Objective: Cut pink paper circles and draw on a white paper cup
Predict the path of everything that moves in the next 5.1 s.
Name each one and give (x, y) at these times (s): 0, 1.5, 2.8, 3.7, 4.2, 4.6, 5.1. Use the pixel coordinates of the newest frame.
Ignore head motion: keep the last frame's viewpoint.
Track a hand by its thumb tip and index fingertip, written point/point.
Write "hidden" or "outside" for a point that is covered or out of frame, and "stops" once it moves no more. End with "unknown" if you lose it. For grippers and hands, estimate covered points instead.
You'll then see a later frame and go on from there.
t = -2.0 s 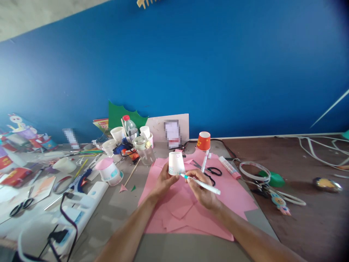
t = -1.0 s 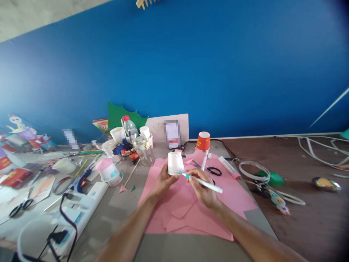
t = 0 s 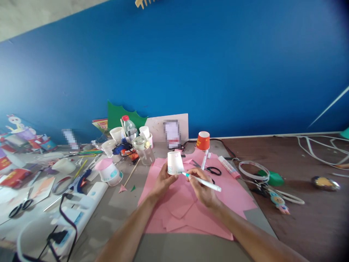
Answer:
right hand: (190, 175)/(188, 177) (188, 174)/(185, 166) (186, 179)/(183, 167) (187, 179)/(184, 174) stops

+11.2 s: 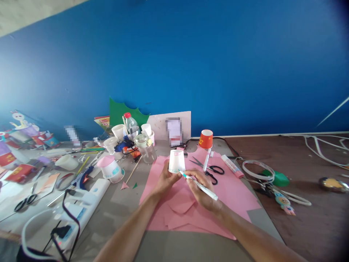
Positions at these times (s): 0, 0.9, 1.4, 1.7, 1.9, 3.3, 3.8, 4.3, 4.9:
white marker with teal tip: (200, 186) (201, 184) (204, 182) (204, 182) (204, 180) (206, 181) (209, 174) (204, 174) (201, 178)
right hand: (189, 178)/(184, 176) (190, 177)/(186, 177) (193, 174)/(189, 174) (193, 174)/(189, 174) (193, 173)/(189, 172) (194, 173)/(190, 175) (199, 164)/(195, 161) (193, 168)/(191, 160) (192, 172)/(188, 162)

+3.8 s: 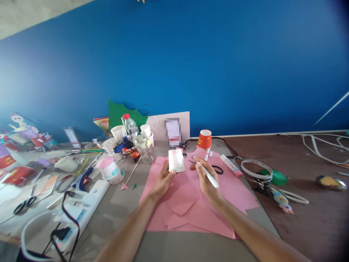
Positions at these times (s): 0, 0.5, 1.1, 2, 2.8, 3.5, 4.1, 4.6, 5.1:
white marker with teal tip: (207, 174) (203, 174) (199, 178) (200, 179) (203, 179) (202, 179) stops
left hand: (175, 170)/(177, 160) (175, 169)/(177, 158) (179, 171)/(178, 159) (180, 171)/(178, 160) stops
right hand: (198, 164)/(194, 161) (192, 168)/(190, 160) (191, 172)/(187, 162) (192, 173)/(189, 173) (194, 172)/(191, 173) (192, 174)/(189, 175) stops

